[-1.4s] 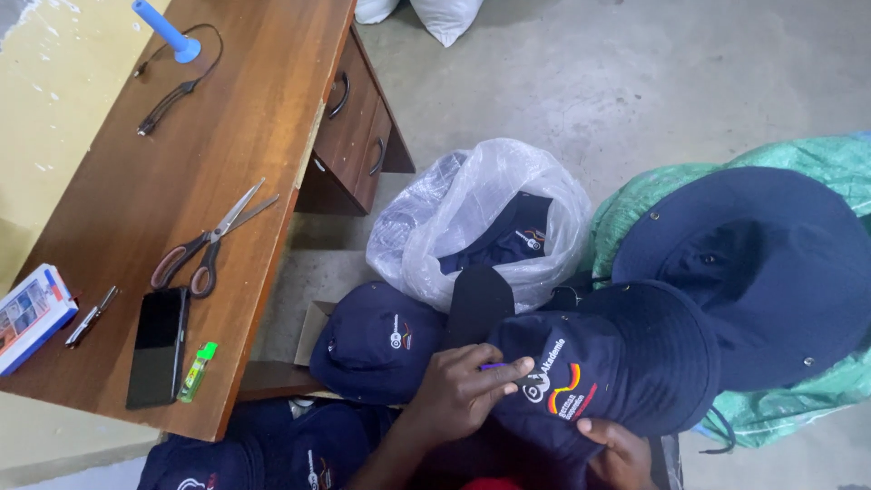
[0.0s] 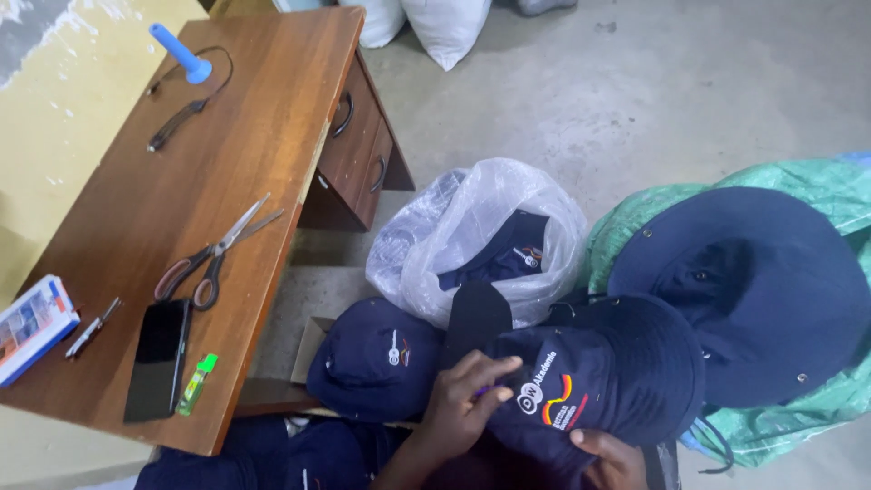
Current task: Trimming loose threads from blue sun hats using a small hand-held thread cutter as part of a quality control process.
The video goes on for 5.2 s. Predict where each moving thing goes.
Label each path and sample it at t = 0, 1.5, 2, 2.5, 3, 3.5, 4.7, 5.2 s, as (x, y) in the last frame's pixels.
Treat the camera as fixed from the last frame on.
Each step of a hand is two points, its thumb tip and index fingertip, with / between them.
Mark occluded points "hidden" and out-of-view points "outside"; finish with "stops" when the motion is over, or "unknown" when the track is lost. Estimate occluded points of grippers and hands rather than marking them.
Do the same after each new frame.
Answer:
navy sun hat: (572, 384) (559, 379) (569, 357) (558, 361) (552, 365) (545, 368) stops
purple thread cutter: (485, 389) (529, 412) (514, 400) (515, 394) (513, 396) hidden hidden (505, 408)
left hand: (509, 393)/(519, 364) (522, 390)/(539, 351) (538, 410)/(540, 353) (540, 418)/(553, 391) (540, 427)/(554, 398) (547, 419)/(550, 405) (551, 419)/(556, 400) (545, 427)/(543, 394)

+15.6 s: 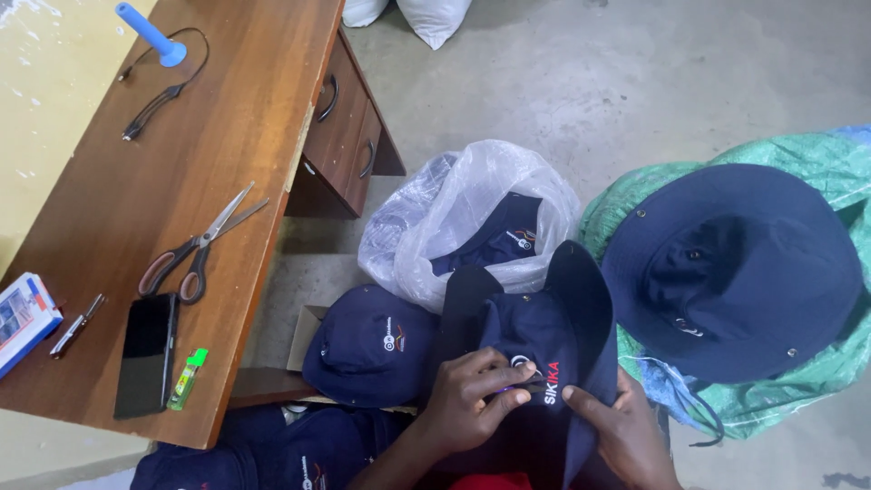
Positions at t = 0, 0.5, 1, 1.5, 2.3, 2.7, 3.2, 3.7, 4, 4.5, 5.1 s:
navy sun hat: (527, 354) (526, 354) (527, 354) (520, 343) (537, 318) (521, 247) (470, 339) (470, 343) (521, 359) (534, 353) (535, 353)
purple thread cutter: (508, 389) hidden hidden hidden (417, 322) (473, 347) (425, 416) (424, 396) (451, 421) (378, 388) (287, 347)
left hand: (529, 391)/(533, 368) (533, 387)/(536, 375) (532, 385)/(534, 369) (508, 340)/(536, 325) (425, 310)/(431, 298) (476, 342)/(468, 302) (426, 422)/(419, 427) (440, 400)/(439, 398) (461, 429)/(460, 427) (481, 317)/(483, 295) (298, 316)/(265, 303)
right hand: (566, 387)/(563, 359) (562, 391)/(563, 358) (562, 390)/(565, 354) (568, 396)/(561, 364) (610, 294)/(614, 288) (544, 287)/(532, 261) (543, 408)/(530, 422) (545, 351)/(560, 346) (613, 372)/(626, 380) (567, 327)/(575, 302) (593, 351)/(588, 332)

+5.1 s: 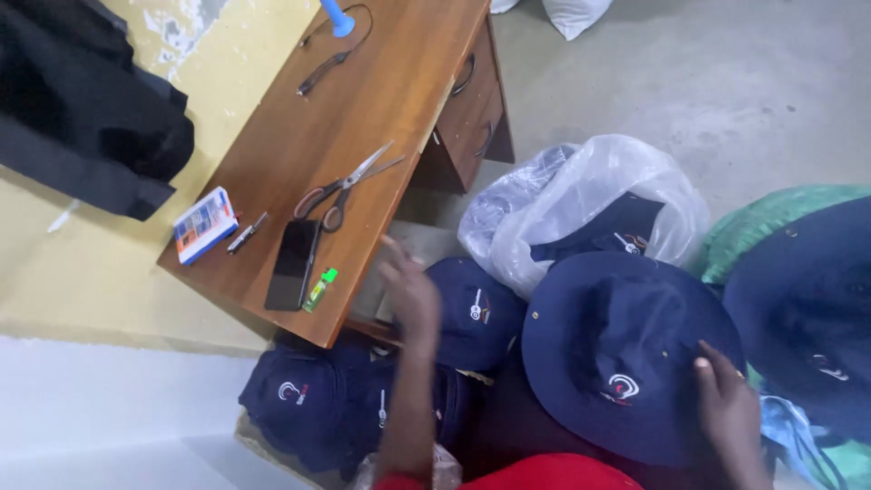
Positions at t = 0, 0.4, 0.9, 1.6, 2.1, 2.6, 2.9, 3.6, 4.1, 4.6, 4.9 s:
navy sun hat: (633, 351) (629, 353) (632, 356) (622, 435) (622, 435) (622, 435) (622, 435) hidden hidden hidden hidden
purple thread cutter: (402, 289) (357, 253) stops
navy sun hat: (470, 313) (470, 313) (464, 312) (648, 324) (649, 328) (634, 239) (687, 283) (652, 354) (644, 349) (637, 345) (635, 347)
left hand: (419, 261)/(396, 243) (408, 254)/(410, 257) (446, 280)/(443, 296) (570, 291)/(570, 278) (562, 380)/(583, 339) (576, 264)/(579, 250) (644, 323)/(671, 323) (615, 426)/(622, 424) (560, 315)/(553, 299) (586, 291)/(594, 273) (544, 301)/(552, 285)
right hand: (702, 363)/(698, 344) (685, 370)/(678, 355) (720, 376)/(704, 366) (693, 335)/(693, 351) (663, 384)/(670, 360) (650, 288)/(662, 255) (651, 258)/(671, 242) (794, 363)/(797, 338) (705, 341)/(702, 318) (684, 331)/(685, 300) (692, 356)/(686, 323)

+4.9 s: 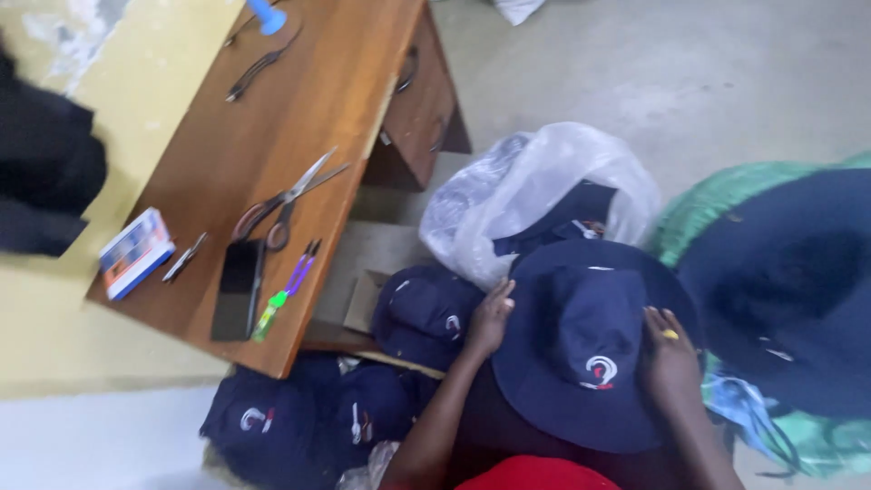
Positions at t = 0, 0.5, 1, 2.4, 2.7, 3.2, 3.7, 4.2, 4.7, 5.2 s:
navy sun hat: (596, 340) (594, 340) (590, 419) hidden hidden hidden hidden hidden hidden hidden
navy sun hat: (426, 316) (427, 315) (612, 285) (601, 349) (590, 353) (595, 342) (593, 347) (602, 447) stops
navy sun hat: hidden hidden (432, 323) (432, 323) (432, 323) (428, 318) (437, 289) (633, 342) (619, 349) (632, 295)
left hand: (506, 300)/(513, 281) (424, 301)/(429, 299) (555, 301)/(569, 282) (539, 285)/(543, 268) (522, 361)/(516, 332) (459, 325)/(450, 325) (401, 285)/(403, 292) (571, 340)/(564, 358) (533, 269)/(516, 253) (504, 300)/(504, 288)
right hand: (651, 343)/(644, 310) (654, 348)/(649, 333) (669, 336)/(662, 302) (667, 309)/(641, 293) (639, 373)/(648, 340) (640, 387)/(648, 361) (684, 376)/(671, 360) (679, 348)/(640, 327) (727, 392)/(683, 379) (720, 321)/(708, 306)

